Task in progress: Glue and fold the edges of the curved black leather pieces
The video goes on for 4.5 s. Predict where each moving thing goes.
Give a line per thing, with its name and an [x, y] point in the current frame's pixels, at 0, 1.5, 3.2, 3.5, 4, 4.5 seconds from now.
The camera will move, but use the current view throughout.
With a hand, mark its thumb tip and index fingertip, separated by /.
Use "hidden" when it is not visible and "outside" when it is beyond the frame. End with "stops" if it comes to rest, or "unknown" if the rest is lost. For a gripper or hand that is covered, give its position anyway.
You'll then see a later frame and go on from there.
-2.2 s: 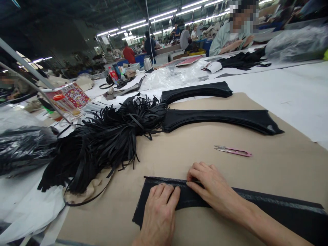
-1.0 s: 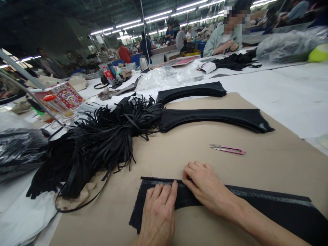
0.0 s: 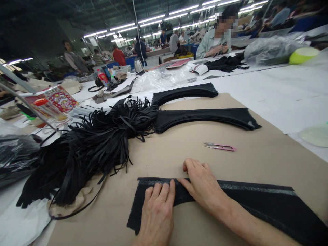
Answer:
curved black leather piece: [202, 193] [200, 193] [197, 187] [201, 194] stops
left hand: [166, 197]/[175, 181] [145, 184]/[151, 175] [135, 179]/[140, 174] [135, 189]/[146, 179] [136, 192]/[148, 179] [123, 187]/[135, 180]
right hand: [182, 177]/[183, 175] [180, 188]/[166, 183] unknown

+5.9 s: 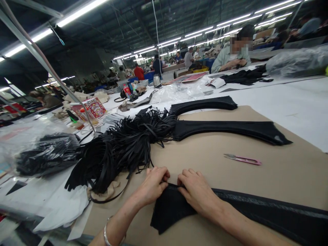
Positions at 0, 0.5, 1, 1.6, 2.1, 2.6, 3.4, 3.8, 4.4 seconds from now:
left hand: [163, 183]/[170, 181] [165, 181]/[171, 185] [168, 186]/[171, 187] [155, 186]/[163, 181] [168, 193]/[176, 185] [168, 196]/[180, 187] [173, 191]/[184, 183] [182, 199]/[195, 187] [182, 198]/[197, 189]
right hand: [182, 187]/[179, 187] [181, 184]/[177, 186] [183, 190]/[179, 191] [182, 192]/[179, 191] [191, 190]/[189, 193] [201, 194]/[193, 194] [198, 194]/[195, 194] [210, 192]/[212, 196] [217, 196]/[217, 199]

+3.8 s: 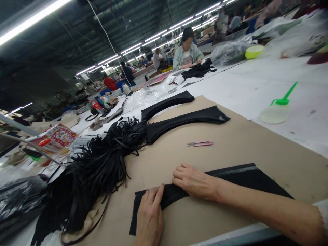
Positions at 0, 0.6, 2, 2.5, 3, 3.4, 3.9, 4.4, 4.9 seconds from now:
left hand: [155, 201]/[164, 185] [155, 199]/[167, 186] [169, 199]/[179, 182] [169, 197]/[179, 182] [179, 186]/[185, 176] [181, 189]/[189, 179] [180, 194]/[189, 178] [181, 191]/[188, 180] [182, 195]/[190, 180]
right hand: [176, 184]/[179, 187] [181, 186]/[182, 187] [196, 178]/[198, 181] [197, 179]/[198, 179] [199, 178]/[199, 181] [199, 180]/[197, 181] [202, 182]/[196, 181] [205, 180]/[197, 179] [209, 180]/[200, 181]

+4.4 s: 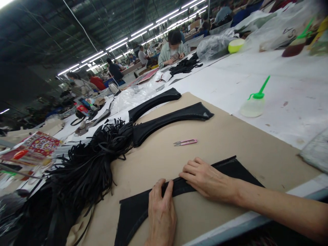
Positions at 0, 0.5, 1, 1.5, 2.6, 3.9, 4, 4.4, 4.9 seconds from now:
left hand: [166, 194]/[173, 181] [167, 197]/[174, 181] [166, 199]/[175, 182] [170, 204]/[177, 185] [163, 203]/[173, 184] [172, 206]/[177, 187] stops
right hand: [189, 180]/[182, 179] [192, 180]/[184, 181] [192, 180]/[183, 180] [194, 180]/[182, 180] [193, 183]/[182, 182] [182, 180]/[182, 184] [178, 181]/[181, 185] [174, 183]/[179, 186] [175, 182]/[179, 185]

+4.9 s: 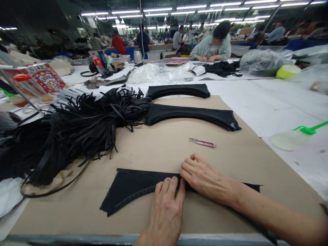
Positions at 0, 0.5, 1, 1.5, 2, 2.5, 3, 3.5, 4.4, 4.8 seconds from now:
left hand: [173, 196]/[184, 180] [176, 195]/[185, 180] [177, 195]/[185, 181] [176, 195]/[186, 179] [176, 195]/[186, 180] [174, 181]/[182, 174] [176, 178]/[187, 177] [173, 187]/[184, 176] [165, 187]/[178, 176] [161, 187]/[173, 177]
right hand: [183, 174]/[187, 179] [184, 171]/[187, 176] [189, 176]/[190, 176] [188, 173]/[191, 178] [193, 179]/[187, 177] [190, 181]/[188, 178] [192, 180]/[188, 181] [196, 184]/[186, 181] [197, 187]/[185, 179] [206, 188]/[190, 176]

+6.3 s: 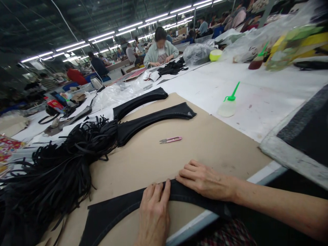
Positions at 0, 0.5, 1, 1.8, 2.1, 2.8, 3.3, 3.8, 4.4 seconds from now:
left hand: [160, 198]/[169, 181] [160, 198]/[173, 182] [167, 195]/[182, 178] [172, 193]/[184, 178] [173, 196]/[180, 180] [153, 197]/[161, 181] [156, 199]/[165, 184] [154, 204]/[163, 187] [156, 205]/[165, 187]
right hand: [184, 183]/[179, 182] [195, 181]/[186, 178] [204, 180]/[194, 176] [220, 171]/[202, 166] [214, 181]/[196, 179] [193, 181]/[180, 181] [182, 187]/[169, 186] [178, 188]/[168, 187] [170, 183]/[171, 188]

